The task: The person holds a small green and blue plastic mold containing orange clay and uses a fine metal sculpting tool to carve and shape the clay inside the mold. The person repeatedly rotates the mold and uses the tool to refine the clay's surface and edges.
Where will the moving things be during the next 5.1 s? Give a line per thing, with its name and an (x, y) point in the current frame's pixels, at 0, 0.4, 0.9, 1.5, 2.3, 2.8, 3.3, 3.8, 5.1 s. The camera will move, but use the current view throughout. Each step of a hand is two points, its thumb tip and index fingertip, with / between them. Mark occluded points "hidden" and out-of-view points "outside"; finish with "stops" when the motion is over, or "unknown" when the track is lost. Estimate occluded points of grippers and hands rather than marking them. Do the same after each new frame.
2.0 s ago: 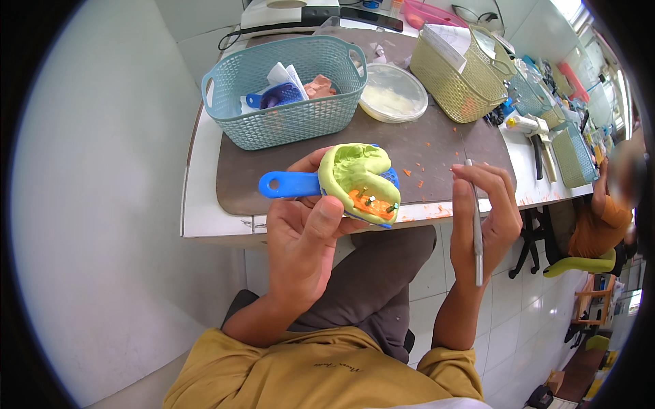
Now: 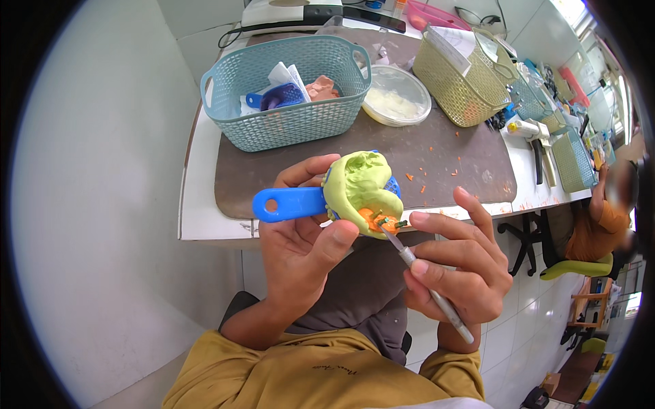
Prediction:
blue dental tray with green mold and orange clay: (358, 194) (359, 183) (374, 181) (375, 184) (393, 202) (396, 203) (380, 184) (376, 183) (364, 201)
metal sculpting knife: (428, 286) (428, 287) (435, 287) (434, 288) (463, 284) (460, 274) (456, 272) (450, 267) (433, 237)
left hand: (353, 226)/(322, 154) (321, 210)/(311, 159) (359, 220)/(325, 146) (362, 223)/(316, 148) (372, 265)/(335, 151) (374, 262)/(348, 159) (371, 233)/(322, 143) (372, 235)/(314, 145) (383, 236)/(324, 181)
right hand: (400, 275)/(424, 266) (400, 270)/(426, 262) (411, 260)/(433, 260) (410, 258)/(432, 262) (436, 285)/(450, 268) (451, 272)/(451, 259) (448, 266)/(455, 254) (426, 254)/(443, 248) (393, 213)/(408, 200)

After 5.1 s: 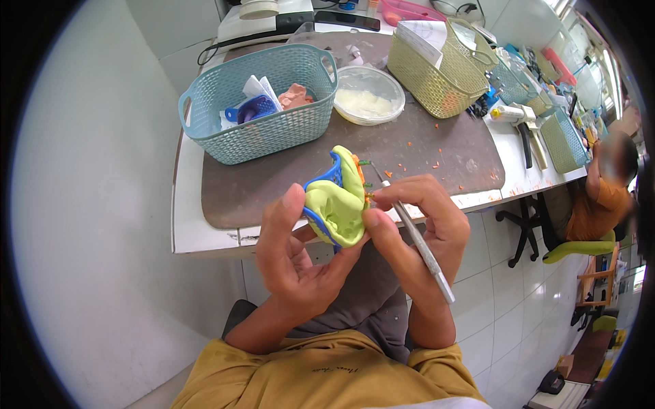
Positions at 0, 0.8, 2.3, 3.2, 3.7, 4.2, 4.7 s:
blue dental tray with green mold and orange clay: (337, 202) (333, 185) (346, 219) (355, 227) (356, 231) (376, 261) (379, 270)
metal sculpting knife: (412, 232) (470, 199) (445, 270) (454, 270) (452, 278) (447, 300) (437, 298)
left hand: (363, 235)/(292, 187) (320, 210)/(291, 140) (343, 276)/(323, 166) (325, 250)/(354, 176) (334, 271)/(363, 183) (388, 329)/(345, 189) (398, 309)/(335, 225)
right hand: (370, 211)/(383, 197) (457, 163)/(458, 159) (417, 252)/(435, 244) (423, 259)/(438, 250) (424, 265)/(444, 259) (419, 279)/(440, 274) (405, 283)/(432, 276)

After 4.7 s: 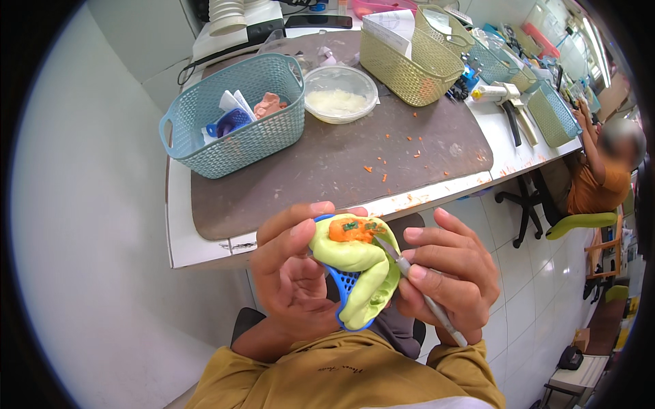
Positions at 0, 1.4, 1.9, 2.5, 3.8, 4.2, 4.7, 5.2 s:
blue dental tray with green mold and orange clay: (357, 266) (356, 224) (334, 210) (319, 213) (311, 218) (316, 222) (324, 226) (333, 239)
metal sculpting knife: (422, 289) (478, 190) (447, 250) (416, 277) (392, 284) (393, 286) (399, 283) (429, 276)
left hand: (386, 303)/(305, 226) (364, 276)/(329, 170) (270, 198)/(332, 168) (265, 223)/(312, 176) (257, 236)/(297, 182) (258, 234)/(306, 177) (266, 240)/(315, 181) (285, 252)/(342, 213)
right hand: (389, 276)/(412, 267) (447, 159)/(454, 147) (425, 240)/(441, 222) (384, 264)/(412, 251) (355, 270)/(386, 266) (358, 271)/(386, 265) (369, 274)/(393, 265) (398, 292)/(415, 264)

